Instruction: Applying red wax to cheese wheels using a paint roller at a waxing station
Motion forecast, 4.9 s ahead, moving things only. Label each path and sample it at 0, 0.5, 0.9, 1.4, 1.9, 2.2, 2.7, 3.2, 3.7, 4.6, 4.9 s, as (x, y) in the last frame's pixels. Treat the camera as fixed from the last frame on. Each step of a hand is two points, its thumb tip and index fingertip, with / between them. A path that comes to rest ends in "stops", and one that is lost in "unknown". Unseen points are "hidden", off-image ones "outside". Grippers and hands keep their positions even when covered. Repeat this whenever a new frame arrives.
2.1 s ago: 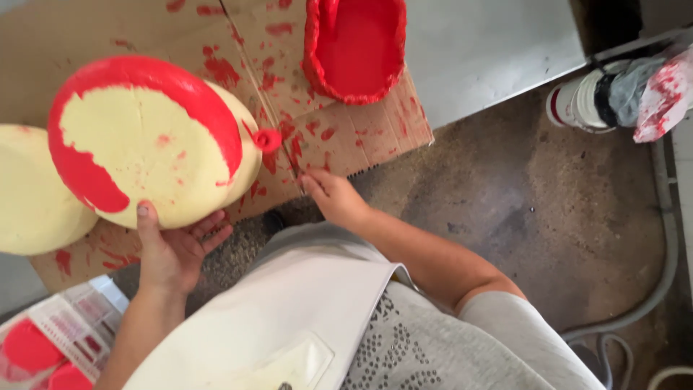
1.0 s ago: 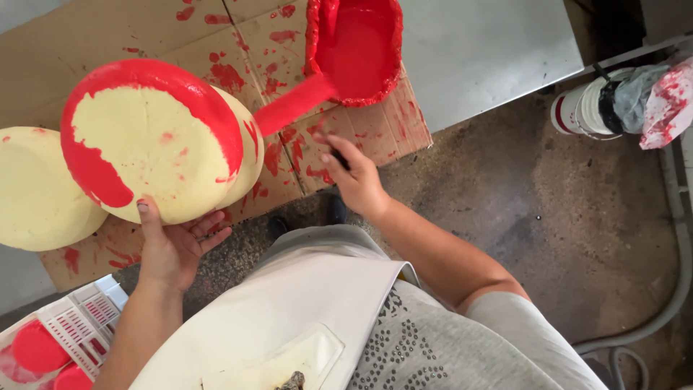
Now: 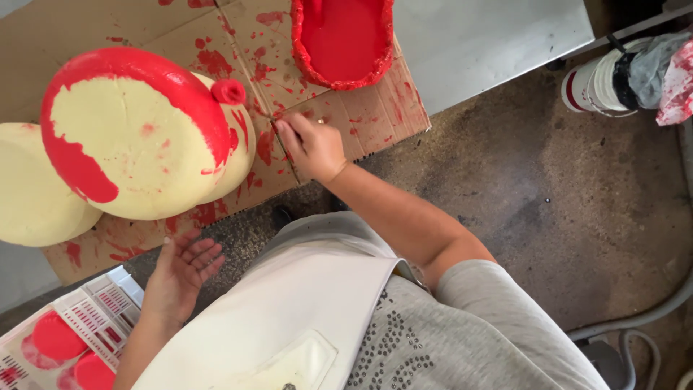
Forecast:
small red paint roller: (228, 92) (238, 184) (237, 158) (241, 183) (167, 220) (130, 229) (106, 196) (102, 188) (184, 207) (218, 201) (182, 215)
left hand: (168, 239)/(197, 234) (173, 249)/(198, 244) (159, 260)/(179, 255) (147, 274)/(167, 271) (160, 281)/(178, 273) (159, 293)/(177, 284) (156, 300)/(175, 291) (148, 298)/(164, 292) (142, 301)/(162, 295) (208, 306)/(221, 299) (220, 310)/(231, 302)
right hand: (283, 131)/(286, 132) (289, 200)/(293, 201) (280, 196)/(287, 197) (288, 225)/(275, 247) (208, 260)/(209, 287) (169, 267)/(167, 280) (152, 238)/(152, 252) (144, 237)/(158, 242) (220, 240)/(229, 232) (268, 203)/(270, 198) (242, 213)/(237, 205)

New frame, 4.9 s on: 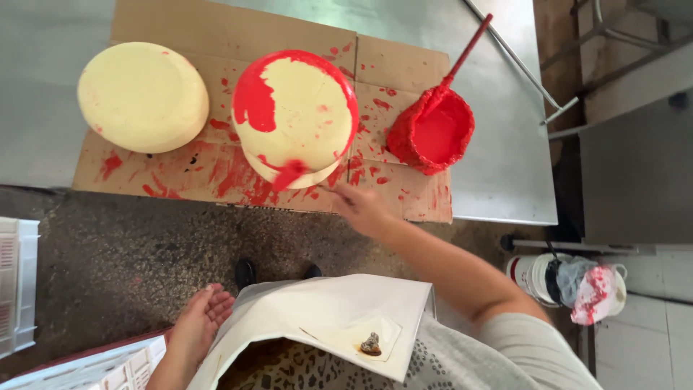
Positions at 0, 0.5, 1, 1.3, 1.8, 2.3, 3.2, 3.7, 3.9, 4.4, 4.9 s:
small red paint roller: (288, 175) (266, 148) (286, 165) (225, 117) (268, 157) (253, 124) (209, 68) (216, 46) (214, 75) (233, 97) (254, 117)
left hand: (208, 288)/(219, 287) (216, 277)/(225, 276) (192, 255)/(201, 259) (171, 259)/(182, 264) (156, 240)/(169, 245) (154, 234)/(167, 239) (157, 238)/(170, 244) stops
right hand: (335, 197)/(328, 192) (317, 179)/(319, 181) (325, 210)/(308, 205) (254, 168)/(248, 172) (282, 198)/(282, 197) (266, 179)/(253, 182) (227, 131)/(222, 123) (240, 104)/(221, 117) (232, 126)/(219, 143) (246, 149)/(237, 166) (264, 173)/(267, 181)

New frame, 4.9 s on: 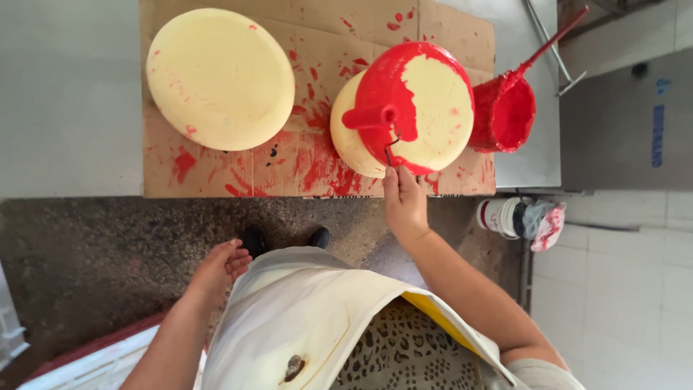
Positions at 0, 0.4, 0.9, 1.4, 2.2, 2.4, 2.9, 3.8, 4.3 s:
small red paint roller: (370, 117) (388, 168) (424, 179) (385, 102) (389, 111) (450, 141) (389, 66) (465, 110) (464, 90)
left hand: (233, 242)/(239, 243) (231, 238)/(236, 239) (229, 237)/(237, 239) (257, 233)/(263, 234) (271, 239)/(275, 239) (268, 242)/(273, 241) (275, 245)/(280, 245) (281, 234)/(285, 235) (283, 235)/(287, 235)
right hand: (389, 178)/(386, 184) (412, 203)/(414, 209) (458, 207)/(458, 212) (448, 141)/(437, 134) (455, 145)/(444, 126) (513, 151)/(500, 142) (458, 76)/(443, 69) (529, 135)/(511, 115) (530, 130)/(501, 103)

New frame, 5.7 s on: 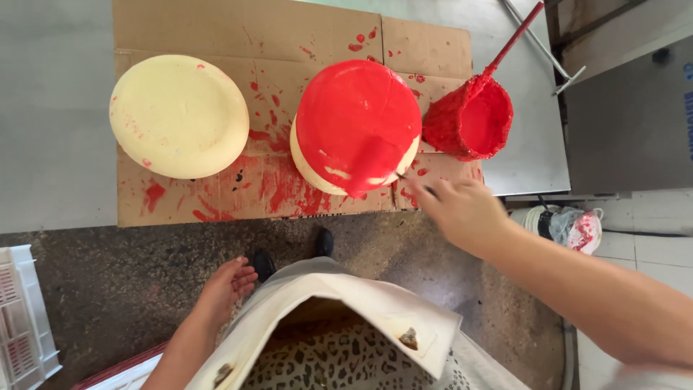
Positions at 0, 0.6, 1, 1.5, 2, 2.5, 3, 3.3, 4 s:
small red paint roller: (366, 166) (328, 178) (355, 186) (352, 188) (384, 192) (396, 180) (382, 180) (414, 147) (418, 127)
left hand: (238, 260)/(246, 262) (221, 265)/(228, 266) (209, 262)/(219, 263) (201, 262)/(211, 263) (196, 268)/(206, 271) (217, 258)/(226, 262) (253, 264)/(259, 264) (263, 277)/(271, 276) (269, 288)/(277, 285)
right hand: (442, 202)/(409, 180) (393, 208)/(376, 190) (414, 225)/(412, 213) (388, 220)/(391, 223) (413, 216)/(433, 228) (436, 191)/(460, 201) (427, 175)/(444, 183) (456, 143)/(452, 153) (481, 141)/(479, 136)

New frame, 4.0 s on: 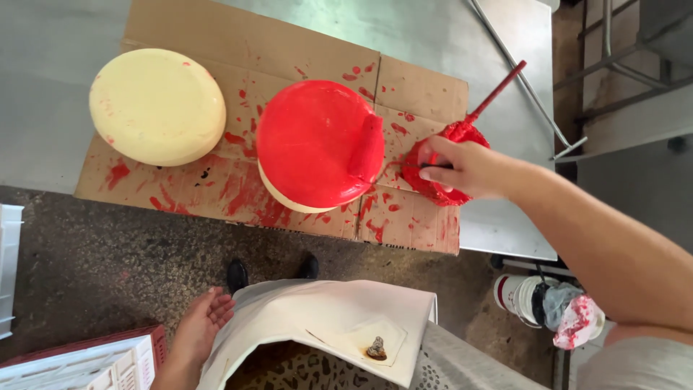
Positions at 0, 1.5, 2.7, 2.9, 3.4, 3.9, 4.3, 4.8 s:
small red paint roller: (366, 148) (362, 131) (331, 146) (340, 136) (375, 144) (294, 129) (332, 134) (272, 189)
left hand: (210, 290)/(221, 290) (189, 250)/(200, 254) (198, 242)/(209, 247) (193, 251)/(202, 255) (181, 248)/(192, 251) (183, 255)/(192, 259) (174, 266)/(184, 271) (168, 256)/(180, 261)
right hand: (425, 173)/(428, 170) (414, 142)/(416, 140) (373, 169)/(395, 159) (389, 149)/(393, 149) (410, 152)/(439, 161) (334, 144)/(373, 162) (362, 163)/(380, 187) (291, 225)/(288, 258)

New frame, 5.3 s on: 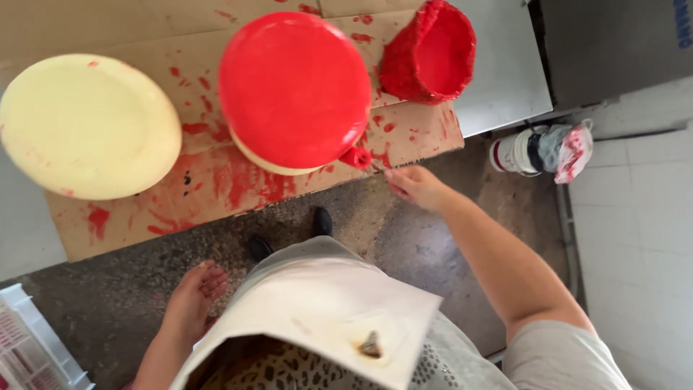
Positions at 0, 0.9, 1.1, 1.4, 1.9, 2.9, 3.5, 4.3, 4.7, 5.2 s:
small red paint roller: (356, 157) (340, 126) (347, 138) (341, 152) (324, 163) (365, 102) (426, 22) (363, 77) (376, 42) (383, 79)
left hand: (203, 265)/(212, 264) (247, 272)/(252, 272) (253, 276)/(257, 275) (260, 276)/(266, 273) (264, 278)/(267, 276) (260, 279)/(264, 277) (276, 276)/(276, 275) (277, 278)/(278, 278) (276, 275)/(277, 274) (253, 261)/(263, 261)
right hand: (385, 172)/(400, 193) (373, 161)/(377, 170) (374, 168)/(378, 176) (364, 173)/(362, 167) (352, 179)/(360, 181) (401, 112)/(416, 124) (433, 84)/(423, 87) (396, 140)/(387, 121) (400, 105)/(389, 99) (407, 128)/(401, 132)

